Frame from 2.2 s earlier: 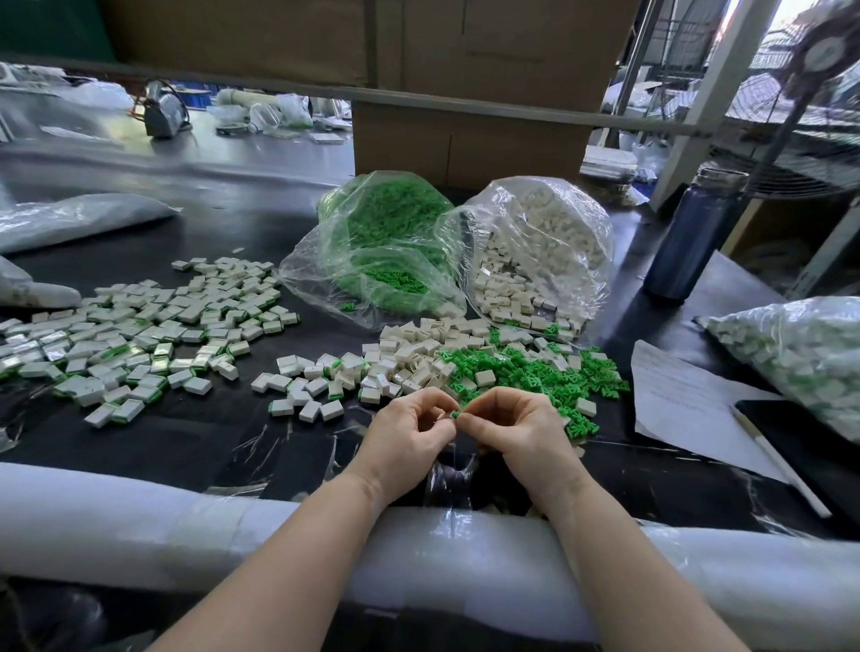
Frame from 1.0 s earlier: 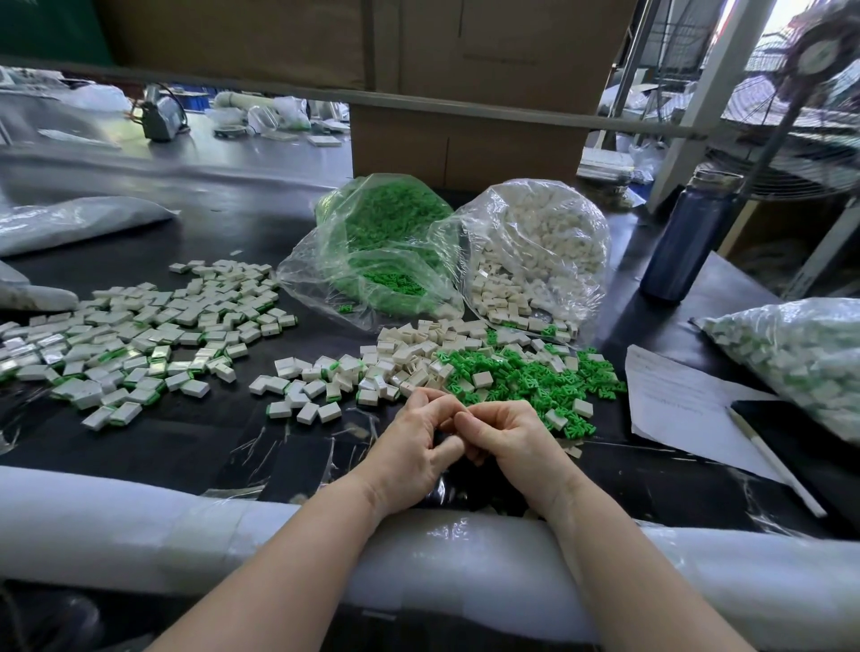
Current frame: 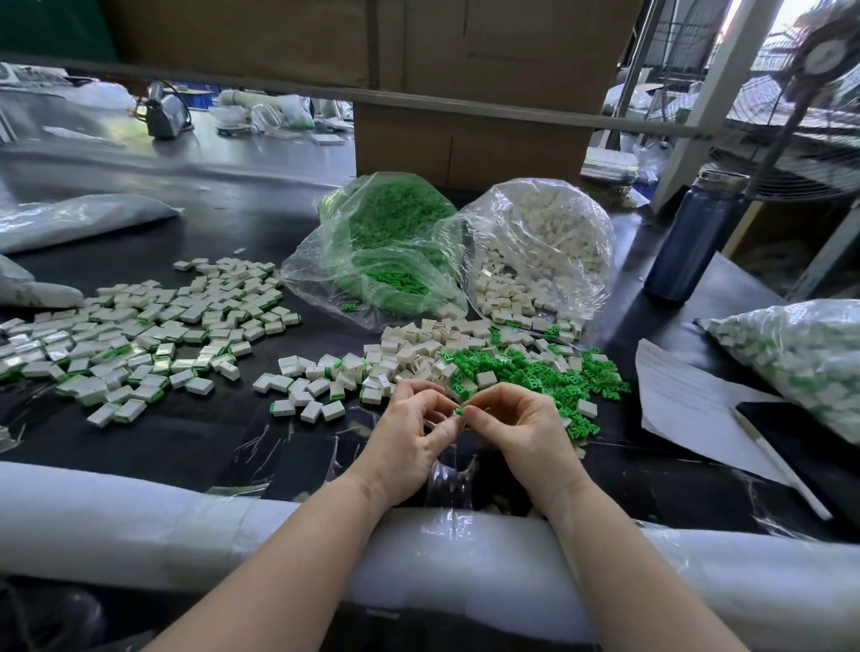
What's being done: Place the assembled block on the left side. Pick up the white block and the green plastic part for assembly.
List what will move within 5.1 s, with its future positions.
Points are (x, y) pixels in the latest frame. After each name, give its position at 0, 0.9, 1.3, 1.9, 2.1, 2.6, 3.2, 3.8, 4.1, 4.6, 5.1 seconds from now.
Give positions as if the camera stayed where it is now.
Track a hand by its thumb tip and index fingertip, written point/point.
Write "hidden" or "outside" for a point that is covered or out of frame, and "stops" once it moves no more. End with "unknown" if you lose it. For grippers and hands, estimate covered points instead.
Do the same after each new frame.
white block with green insert: (456, 413) (332, 365) stops
small white block: hidden (436, 420) (436, 420) (443, 422) (452, 421) (444, 416) (442, 418) (450, 421) (453, 423) (457, 434) (453, 416)
left hand: (463, 413)/(461, 413) (375, 382)/(359, 360) (397, 397)/(388, 367) (447, 413)/(444, 402) (454, 421)/(459, 408) (452, 423)/(452, 411) (445, 414)/(453, 396) (457, 424)/(456, 413) (454, 423)/(464, 415) (460, 432)/(468, 426) (454, 409)/(458, 412)
right hand: (459, 412)/(463, 411) (487, 398)/(492, 407) (488, 402)/(493, 411) (480, 406)/(490, 391) (485, 408)/(487, 400) (462, 413)/(460, 406) (468, 411)/(464, 404) (458, 421)/(455, 418) (460, 421)/(458, 411) (457, 432)/(467, 417) (458, 417)/(459, 418)

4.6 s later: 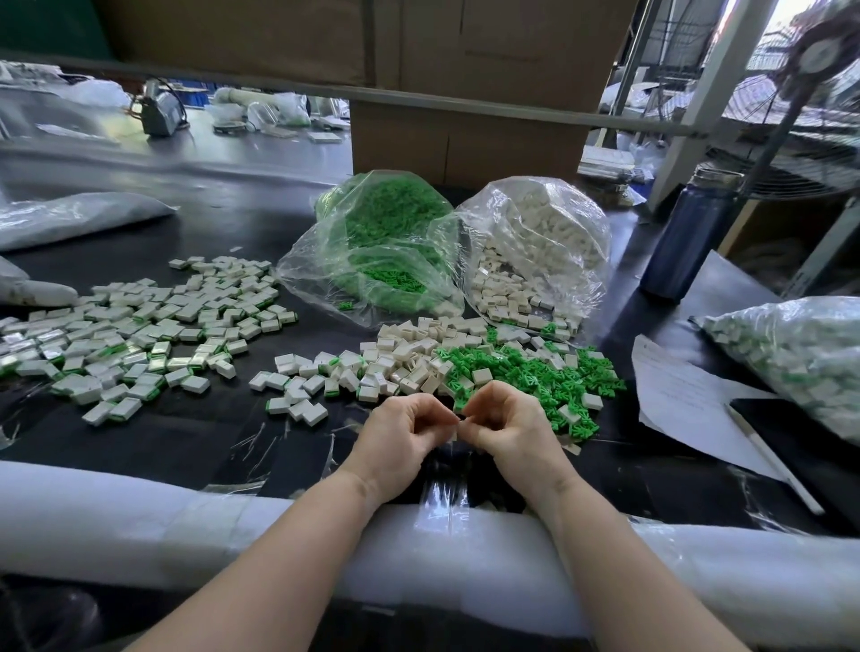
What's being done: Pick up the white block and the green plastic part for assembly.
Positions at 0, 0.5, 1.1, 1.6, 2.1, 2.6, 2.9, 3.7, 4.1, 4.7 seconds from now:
small white block: (453, 432) (449, 414) (453, 415) (445, 417) (446, 420) (448, 420) (449, 421) (449, 422) (449, 413) (451, 413)
left hand: (456, 429)/(463, 423) (450, 407)/(454, 410) (454, 414)/(460, 413) (446, 422)/(459, 416) (467, 429)/(471, 422) (462, 437)/(472, 428) (464, 439)/(475, 432) (469, 440)/(476, 432) (458, 418)/(456, 414) (457, 417)/(453, 415)
right hand: (453, 429)/(463, 414) (453, 415)/(455, 415) (453, 414)/(456, 421) (449, 417)/(455, 420) (446, 411)/(430, 420) (449, 414)/(436, 430) (451, 415)/(442, 435) (451, 413)/(445, 434) (456, 407)/(453, 404) (454, 412)/(457, 415)

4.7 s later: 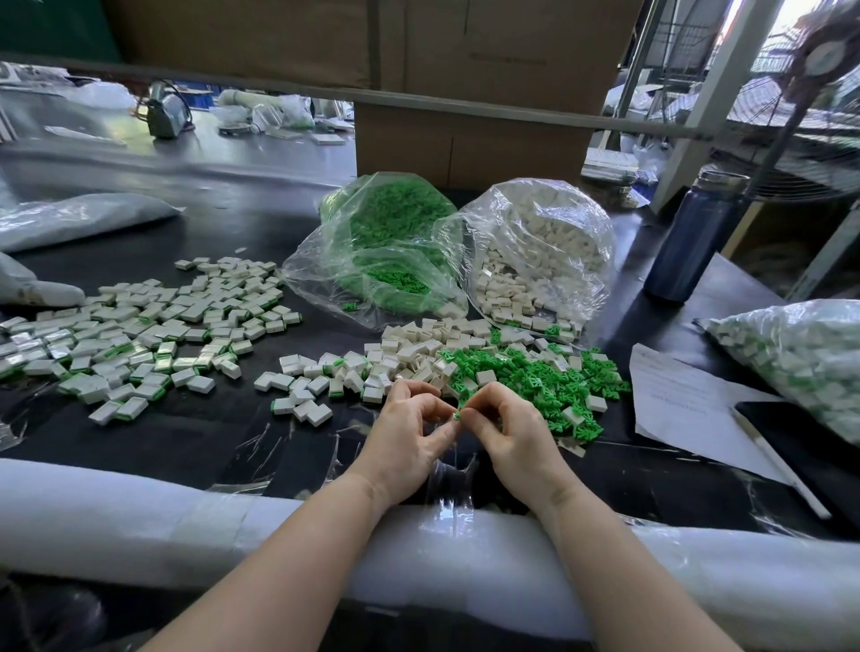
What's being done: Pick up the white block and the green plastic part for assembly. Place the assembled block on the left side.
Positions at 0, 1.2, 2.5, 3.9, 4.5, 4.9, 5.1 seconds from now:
small white block: (456, 414) (303, 414) stops
small white block: hidden hidden (464, 421) (455, 401) (460, 405) stops
left hand: (461, 418)/(458, 417) (388, 394)/(370, 357) (472, 409)/(465, 385) (461, 403)/(461, 395) (468, 407)/(471, 400) (466, 416)/(467, 399) (463, 414)/(468, 401)
right hand: (458, 413)/(461, 416) (507, 397)/(499, 390) (496, 404)/(491, 391) (482, 406)/(483, 399) (486, 392)/(481, 400) (475, 400)/(475, 391) (473, 409)/(475, 399)

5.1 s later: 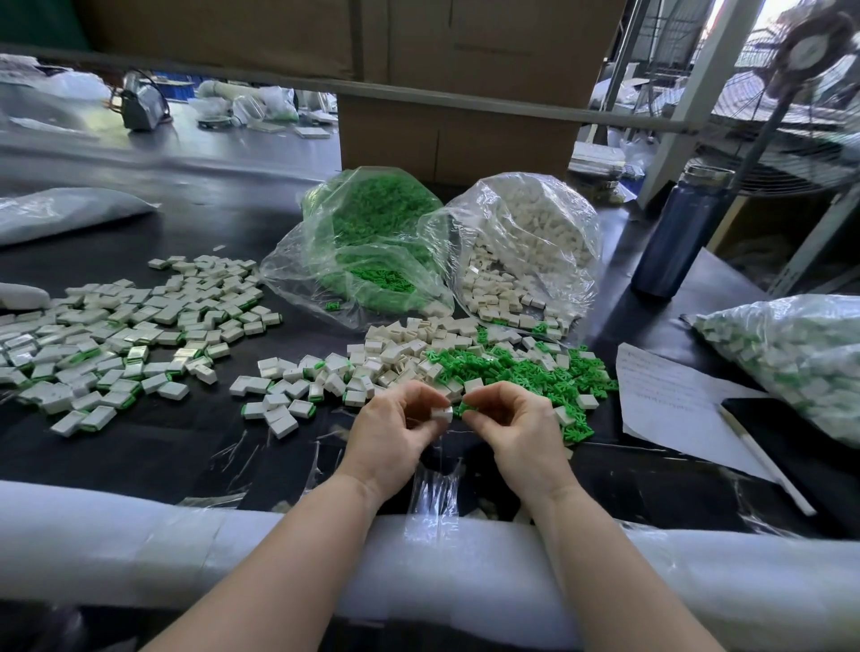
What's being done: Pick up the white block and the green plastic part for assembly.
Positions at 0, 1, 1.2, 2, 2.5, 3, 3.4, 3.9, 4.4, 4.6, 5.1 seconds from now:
small white block: (441, 413) (449, 414) (449, 416) (451, 433) (453, 439) (451, 411) (452, 424) (445, 413) (449, 412) (448, 415) (444, 421)
left hand: (449, 418)/(453, 404) (451, 413)/(457, 401) (451, 413)/(457, 402) (451, 425)/(462, 422) (455, 436)/(463, 432) (453, 411)/(457, 409) (453, 418)/(457, 430) (452, 418)/(461, 409) (455, 414)/(462, 405) (463, 421)/(470, 411) (459, 430)/(471, 421)
right hand: (458, 412)/(460, 402) (459, 412)/(460, 408) (455, 414)/(456, 412) (452, 431)/(460, 420) (452, 439)/(457, 427) (460, 406)/(459, 409) (451, 420)/(455, 429) (446, 413)/(455, 417) (453, 394)/(434, 407) (452, 403)/(433, 418) (448, 412)/(435, 425)

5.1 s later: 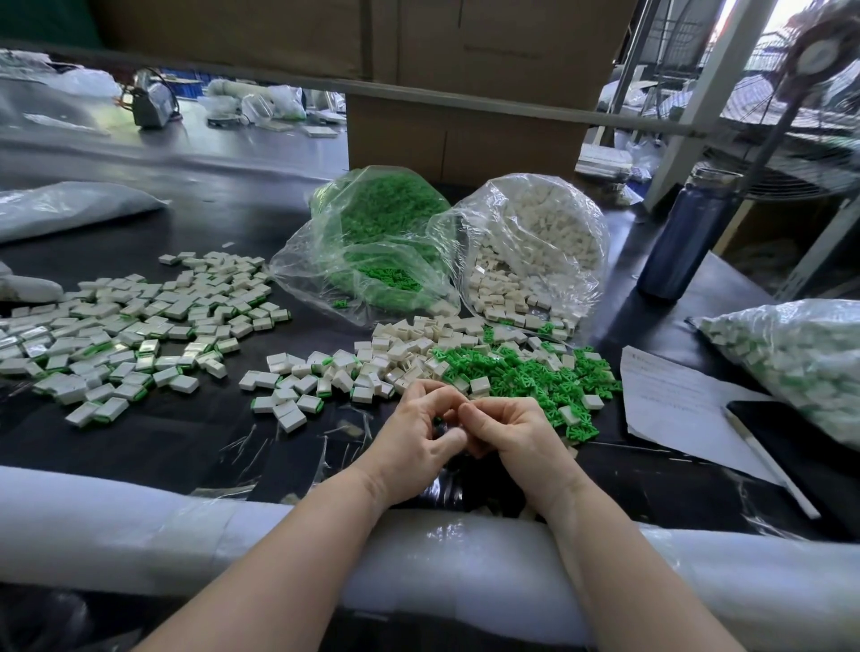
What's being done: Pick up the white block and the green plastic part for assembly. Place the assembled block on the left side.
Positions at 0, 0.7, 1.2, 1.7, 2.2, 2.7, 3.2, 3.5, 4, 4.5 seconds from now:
small white block: (451, 418) (453, 418) (452, 417) (454, 415) (456, 413) (379, 380) (309, 384) stops
small white block: hidden hidden hidden hidden hidden hidden hidden hidden (412, 402) (430, 411)
left hand: (465, 427)/(478, 419) (465, 431)/(478, 421) (463, 427)/(476, 420) (473, 417)/(479, 409) (463, 414)/(460, 410) (392, 375)/(396, 359) (385, 387)/(359, 363) (385, 394)/(392, 347) (414, 398)/(408, 377) (442, 405)/(433, 401)
right hand: (455, 409)/(442, 422) (457, 410)/(444, 424) (455, 408)/(438, 420) (464, 391)/(443, 417) (461, 407)/(461, 412) (469, 400)/(473, 408) (484, 397)/(486, 407) (488, 395)/(488, 402) (480, 403)/(481, 392) (481, 407)/(478, 402)

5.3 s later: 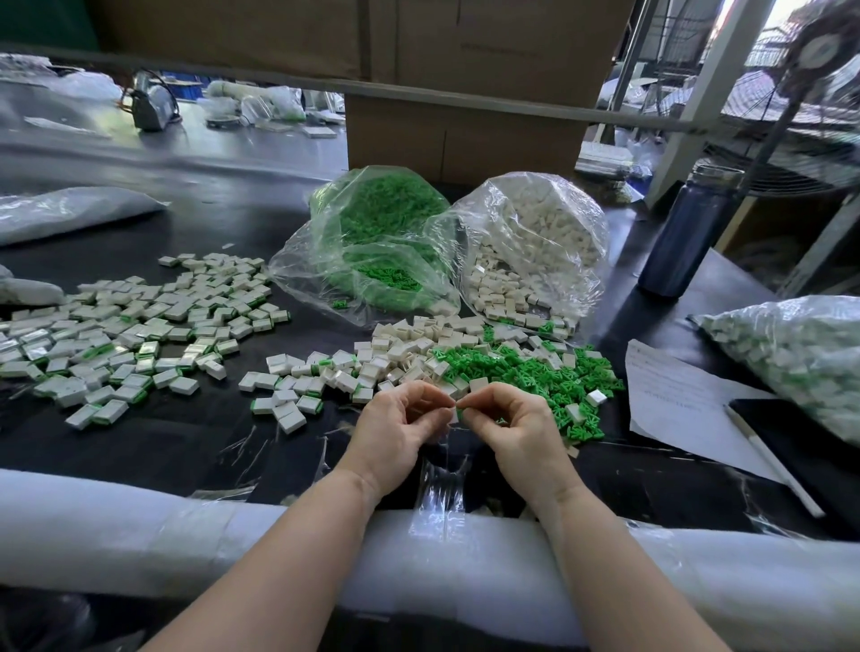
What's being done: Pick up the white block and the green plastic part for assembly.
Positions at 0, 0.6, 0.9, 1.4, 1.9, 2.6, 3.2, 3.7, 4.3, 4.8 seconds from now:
small white block: (451, 415) (454, 434) (454, 438) (451, 418) (451, 417) (451, 412) (455, 424) (456, 428) (452, 412) (450, 411)
left hand: (451, 413)/(459, 407) (456, 428)/(465, 428) (458, 433)/(465, 434) (463, 427)/(469, 406) (450, 409)/(456, 415) (456, 423)/(459, 403) (456, 417)/(459, 423) (457, 421)/(460, 426) (463, 413)/(468, 409) (456, 413)/(468, 406)
right hand: (459, 416)/(454, 412) (458, 433)/(463, 426) (456, 440)/(461, 431) (461, 411)/(462, 408) (457, 410)/(459, 422) (462, 408)/(462, 407) (458, 416)/(459, 425) (457, 420)/(461, 430) (453, 411)/(460, 414) (461, 395)/(450, 394)

